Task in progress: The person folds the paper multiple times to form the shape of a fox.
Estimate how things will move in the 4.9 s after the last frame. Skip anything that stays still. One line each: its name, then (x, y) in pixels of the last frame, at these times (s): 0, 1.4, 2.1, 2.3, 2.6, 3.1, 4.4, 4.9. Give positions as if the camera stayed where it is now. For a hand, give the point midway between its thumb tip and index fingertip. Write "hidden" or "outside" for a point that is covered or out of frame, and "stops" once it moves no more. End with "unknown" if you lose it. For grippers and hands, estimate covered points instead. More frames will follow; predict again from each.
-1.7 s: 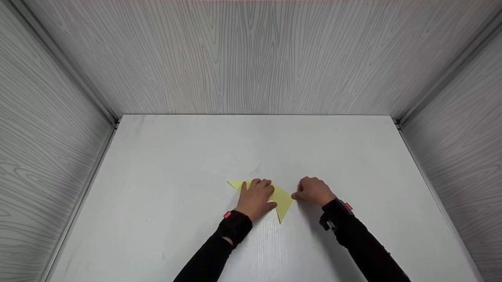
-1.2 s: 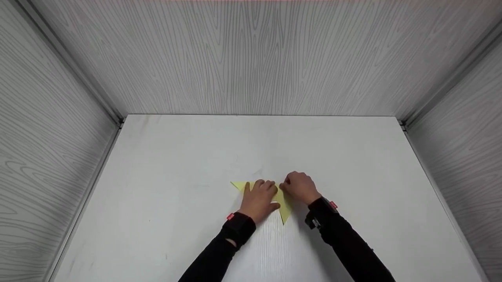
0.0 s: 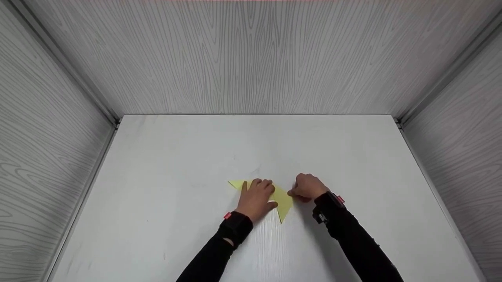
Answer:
yellow folded paper: (277, 194) (272, 195) (267, 186) (266, 187) (265, 188) (265, 188) (269, 188) (270, 187)
left hand: (271, 193) (271, 190) (255, 187) (253, 187) (249, 181) (245, 177) (259, 186) (262, 187)
right hand: (291, 192) (276, 192) (281, 195) (281, 193) (281, 194) (280, 195) (277, 193) (276, 192)

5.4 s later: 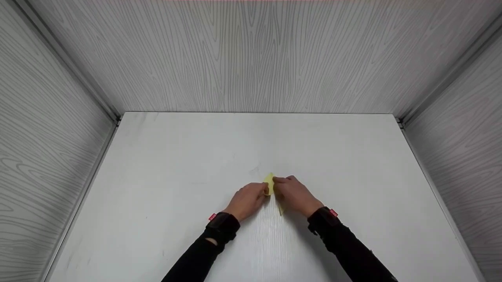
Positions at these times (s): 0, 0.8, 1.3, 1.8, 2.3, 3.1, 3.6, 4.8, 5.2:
left hand: (263, 190) (267, 194) (268, 197) (265, 201) (265, 200) (265, 200) (262, 183) (264, 170) (263, 171)

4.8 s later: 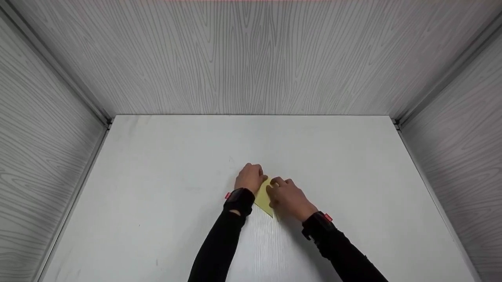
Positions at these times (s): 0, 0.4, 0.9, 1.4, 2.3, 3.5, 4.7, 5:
left hand: (260, 174) (259, 175) (253, 182) (245, 190) (257, 181) (253, 187) (246, 197) (246, 198)

